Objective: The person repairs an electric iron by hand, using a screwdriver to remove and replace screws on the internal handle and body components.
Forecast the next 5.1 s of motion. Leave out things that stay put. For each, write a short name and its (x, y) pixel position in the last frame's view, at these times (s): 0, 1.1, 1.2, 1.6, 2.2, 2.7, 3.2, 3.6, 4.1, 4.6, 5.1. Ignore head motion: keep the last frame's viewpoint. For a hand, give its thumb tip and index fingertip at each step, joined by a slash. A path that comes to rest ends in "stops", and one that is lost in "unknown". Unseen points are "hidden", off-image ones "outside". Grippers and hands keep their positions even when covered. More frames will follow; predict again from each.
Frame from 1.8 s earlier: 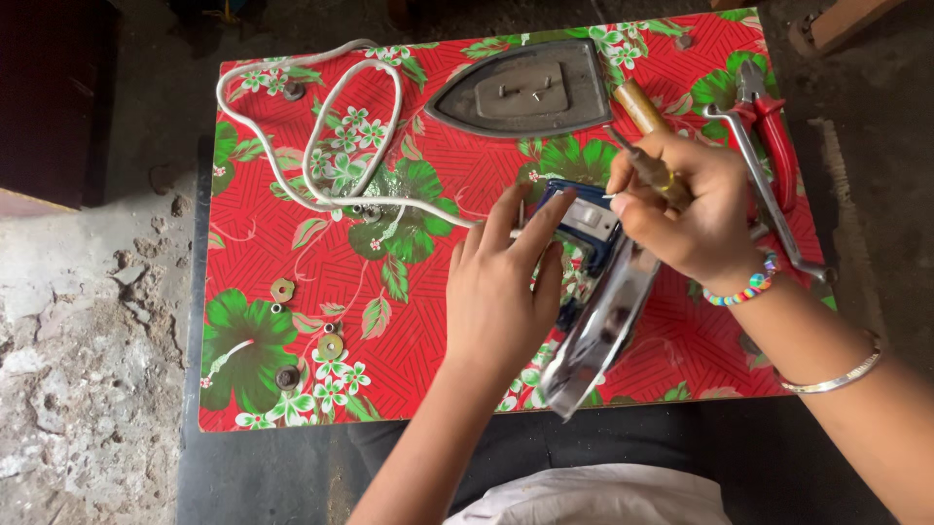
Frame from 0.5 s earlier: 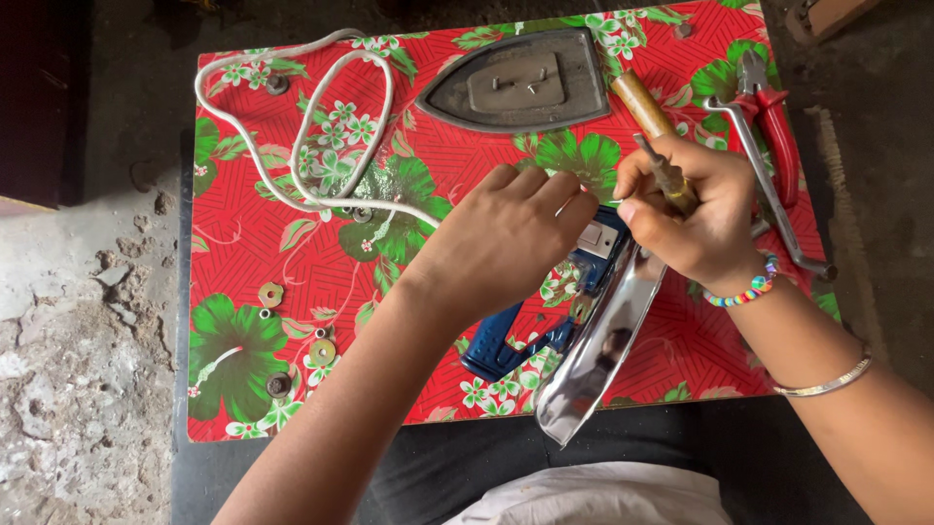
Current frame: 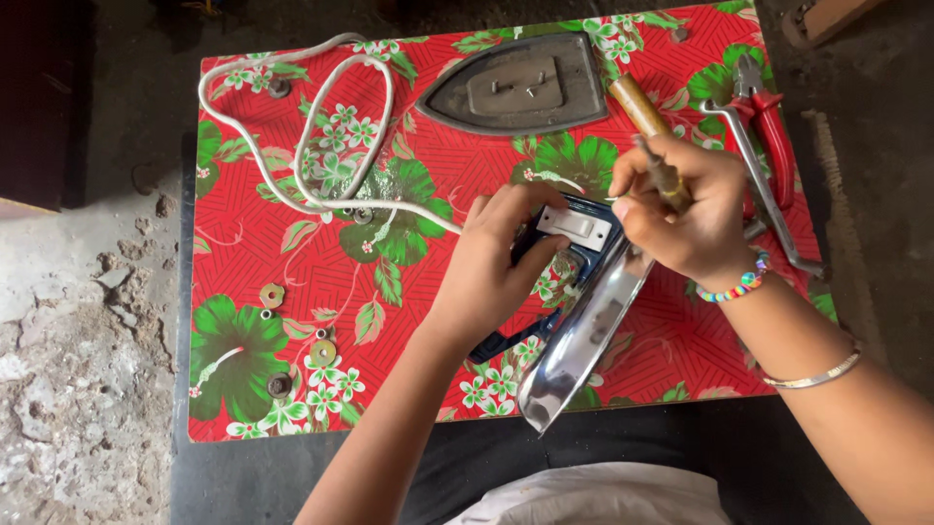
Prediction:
electric iron body with blue handle and chrome cover: (569, 309) (571, 316) (572, 316) (592, 324) (591, 323) (590, 321) (594, 311) (610, 323) (600, 325) (601, 327) (610, 320)
screwdriver with amber handle: (664, 175) (677, 181) (681, 183) (687, 183) (683, 183) (666, 203) (721, 157) (706, 187) (685, 231) (666, 253) (695, 245)
white rectangular switch: (574, 226) (595, 229) (593, 229) (597, 219) (602, 225) (604, 231) (598, 232) (604, 239) (619, 242) (623, 246) (644, 241)
small silver screw: (611, 198) (626, 205) (628, 207) (643, 205) (642, 204) hidden hidden hidden hidden hidden hidden
left hand: (563, 243)/(557, 207) (571, 242)/(600, 204) (577, 248)/(600, 205) (595, 243)/(558, 218) (599, 250)/(581, 201) (574, 249)/(602, 189) (574, 288)/(544, 201) (584, 292)/(550, 202) (596, 298)/(561, 201) (608, 296)/(572, 210) (618, 296)/(584, 213)
right hand: (622, 203)/(623, 190) (634, 206)/(636, 196) (640, 207)/(641, 196) (655, 204)/(656, 196) (652, 204)/(657, 201) (648, 214)/(646, 199) (688, 190)/(689, 196) (703, 266)/(674, 229) (659, 234)/(668, 201) (637, 262)/(646, 225) (651, 256)/(671, 229)

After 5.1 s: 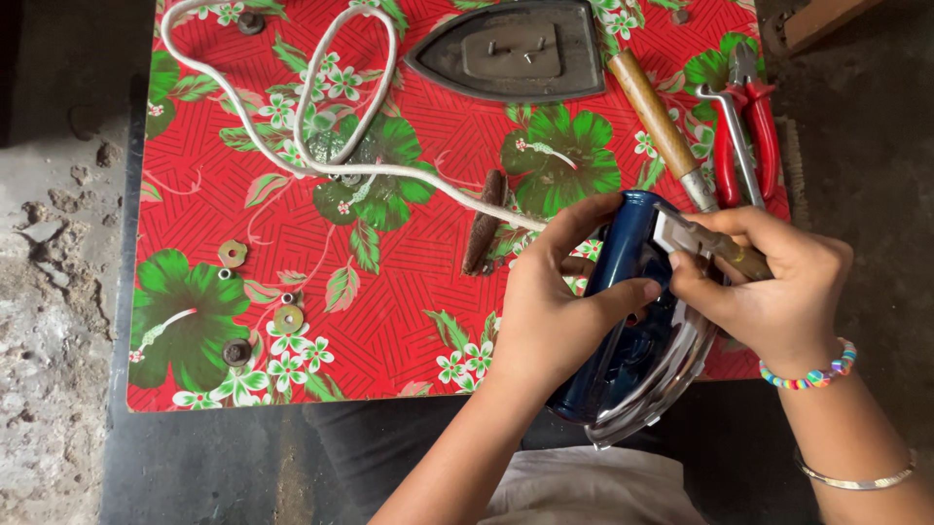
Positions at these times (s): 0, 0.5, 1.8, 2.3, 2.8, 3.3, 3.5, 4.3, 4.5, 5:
electric iron body with blue handle and chrome cover: (639, 318) (638, 317) (625, 315) (625, 306) (625, 298) (626, 297) (627, 298) (649, 325) (651, 332) (649, 338)
screwdriver with amber handle: (722, 245) (723, 247) (677, 244) (678, 245) (680, 241) (682, 237) (678, 245) (670, 237) (682, 243) (697, 257)
white rectangular switch: (676, 236) (668, 230) (624, 231) (627, 229) (628, 224) (630, 221) (631, 223) (632, 227) (639, 232) (646, 240)
left hand: (653, 294)/(617, 201) (658, 290)/(618, 195) (604, 286)/(575, 208) (604, 282)/(574, 205) (605, 277)/(574, 200) (607, 275)/(582, 203) (601, 274)/(561, 208) (604, 272)/(577, 215) (619, 288)/(579, 221) (615, 271)/(567, 212)
right hand: (674, 252)/(698, 226) (680, 242)/(688, 213) (636, 254)/(655, 215) (639, 252)/(648, 205) (643, 246)/(651, 200) (639, 244)/(656, 202) (640, 248)/(653, 205) (638, 258)/(656, 218) (644, 261)/(668, 222) (651, 269)/(672, 231)

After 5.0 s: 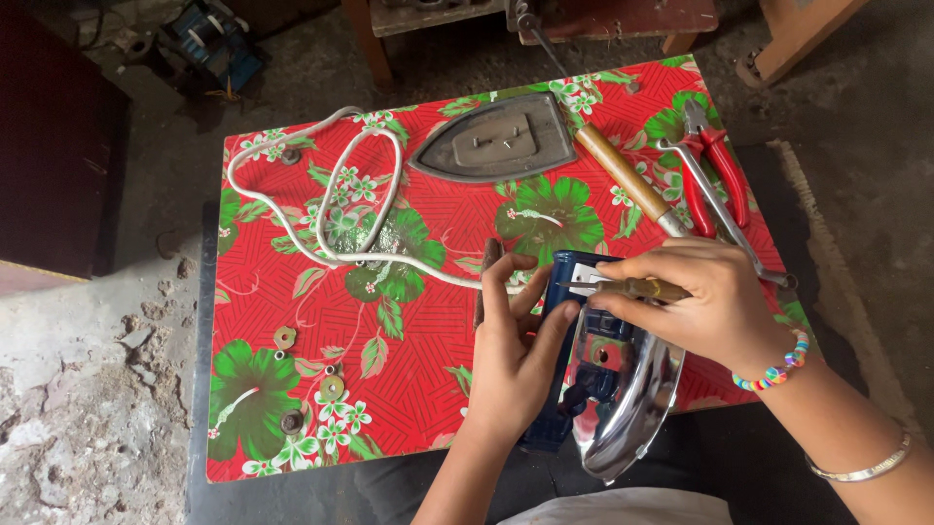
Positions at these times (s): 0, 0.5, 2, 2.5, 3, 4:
electric iron body with blue handle and chrome cover: (609, 362) (606, 358) (597, 358) (588, 356) (589, 353) (603, 363)
screwdriver with amber handle: (635, 287) (633, 285) (727, 243) (747, 241) hidden hidden
left hand: (570, 308)/(524, 265) (562, 296)/(517, 269) (564, 283)/(529, 257) (549, 287)/(517, 268) (547, 287)/(519, 269) (572, 282)/(536, 265)
right hand: (600, 302)/(610, 268) (597, 300)/(610, 267) (731, 259)/(705, 242) (728, 255)/(712, 223) (673, 291)/(668, 268) (588, 277)/(576, 266)

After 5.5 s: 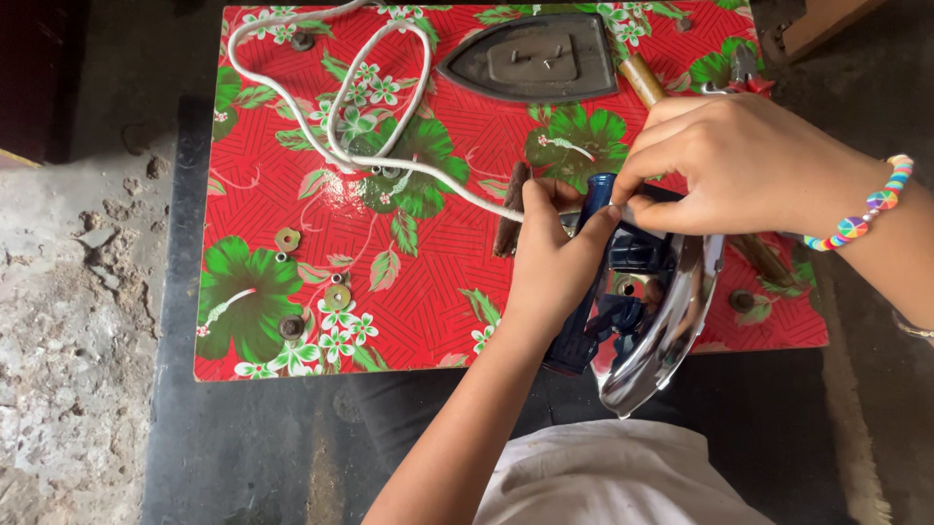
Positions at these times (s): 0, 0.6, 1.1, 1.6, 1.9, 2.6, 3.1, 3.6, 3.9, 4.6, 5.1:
electric iron body with blue handle and chrome cover: (639, 298) (636, 294) (638, 298) (637, 301) (638, 303) (646, 310) (663, 308) (661, 314) (654, 320) (624, 347) (643, 331)
white rectangular switch: hidden (641, 211) (643, 216) (642, 224) (645, 224) (653, 225) (661, 239) (663, 250) (657, 251) (648, 245) (642, 242)
small silver screw: (616, 209) (613, 194) (616, 198) (615, 204) (618, 204) (623, 205) (615, 221) (626, 229) stops
left hand: (611, 210)/(567, 197) (611, 206)/(563, 194) (611, 208)/(569, 197) (611, 213)/(571, 202) (612, 215)/(571, 206) (618, 219)/(576, 207) (624, 231)/(584, 218) (631, 242)/(593, 224) (629, 244)/(592, 233) (614, 236)/(583, 223) (611, 244)/(581, 234)
right hand: (630, 216)/(640, 199) (625, 189)/(620, 173) (633, 200)/(628, 181) (634, 212)/(633, 188) (631, 212)/(636, 192) (635, 213)/(631, 203) (630, 223)/(628, 207) (633, 228)/(623, 213) (636, 235)/(621, 217) (652, 277)/(639, 238) (680, 258)/(646, 230)

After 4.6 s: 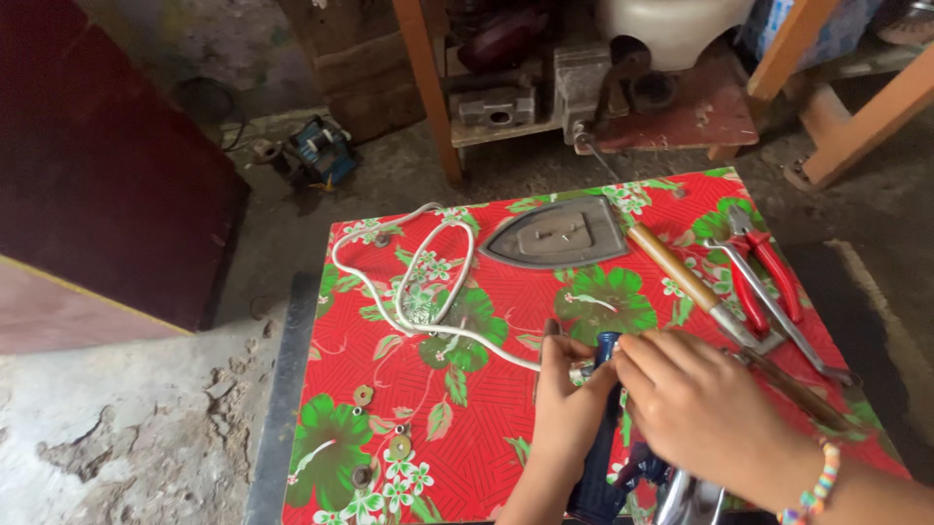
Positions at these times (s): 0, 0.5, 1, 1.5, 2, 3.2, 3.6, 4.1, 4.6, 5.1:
electric iron body with blue handle and chrome cover: (639, 459) (656, 444) (649, 405) (625, 339) (630, 337) (633, 338) (632, 339) (637, 339) (619, 328) (622, 324)
screwdriver with amber handle: (795, 391) (795, 391) (795, 391) (795, 391) (795, 391) (795, 391) (795, 391) (795, 391) (795, 391) (792, 340)
white rectangular switch: (645, 364) (640, 361) (632, 332) (623, 302) (615, 272) hidden hidden (634, 282) (606, 268) (602, 265)
small silver screw: (618, 353) (615, 352) (617, 324) (595, 266) (607, 268) (611, 272) (607, 273) hidden hidden hidden
left hand: (615, 357)/(586, 348) (614, 364)/(588, 357) (612, 337)/(583, 332) (595, 277)/(569, 273) (606, 280)/(575, 277) (612, 282)/(577, 278) (610, 281)/(577, 282) (613, 283)/(582, 281) (585, 271)/(559, 271) (583, 271)/(561, 270)
right hand: (642, 390)/(625, 357) (658, 372)/(627, 350) (630, 333)/(631, 319) (603, 268)/(612, 260) (620, 268)/(624, 259) (620, 278)/(626, 268) (618, 279)/(624, 269) (629, 271)/(612, 243) (730, 288)/(720, 257) (764, 351)/(756, 318)

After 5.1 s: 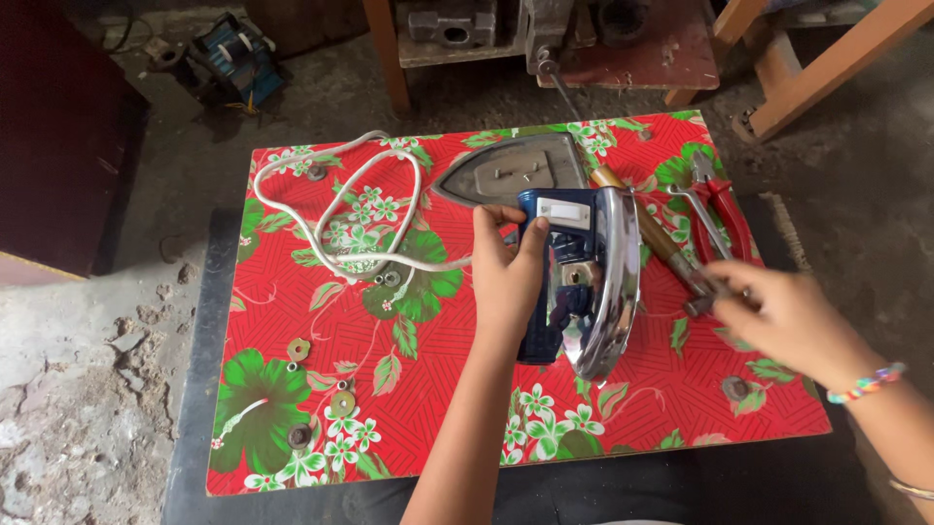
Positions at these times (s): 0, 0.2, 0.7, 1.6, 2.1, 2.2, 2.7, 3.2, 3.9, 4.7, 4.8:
electric iron body with blue handle and chrome cover: (581, 277) (588, 286) (583, 278) (585, 276) (587, 277) (590, 278) (589, 277) (586, 277) (590, 271) (577, 237) (574, 238)
screwdriver with amber handle: (737, 292) (710, 226) (598, 215) (579, 206) (582, 204) (584, 204) (594, 201) (595, 201) (616, 165) (646, 143) (637, 149)
white rectangular switch: (563, 213) (575, 221) (572, 213) (577, 210) (578, 211) (583, 211) (583, 212) (565, 207) (578, 208) (571, 183) (574, 188)
left hand: (542, 219)/(518, 217) (555, 221)/(524, 212) (552, 218)/(523, 193) (558, 215)/(529, 194) (562, 211)/(530, 190) (565, 216)/(532, 192) (562, 215)/(530, 195) (556, 217)/(526, 198) (553, 224)/(524, 198) (552, 197)/(561, 154) (546, 205)/(567, 161)
right hand: (712, 303)/(706, 271) (734, 246)/(692, 209) (618, 228)/(590, 202) (611, 213)/(588, 202) (638, 220)/(596, 184) (641, 217)/(593, 184) (636, 215)/(607, 194) (571, 220)/(571, 196) (610, 175)/(614, 168) (627, 158)/(626, 158) (618, 162)/(620, 161)

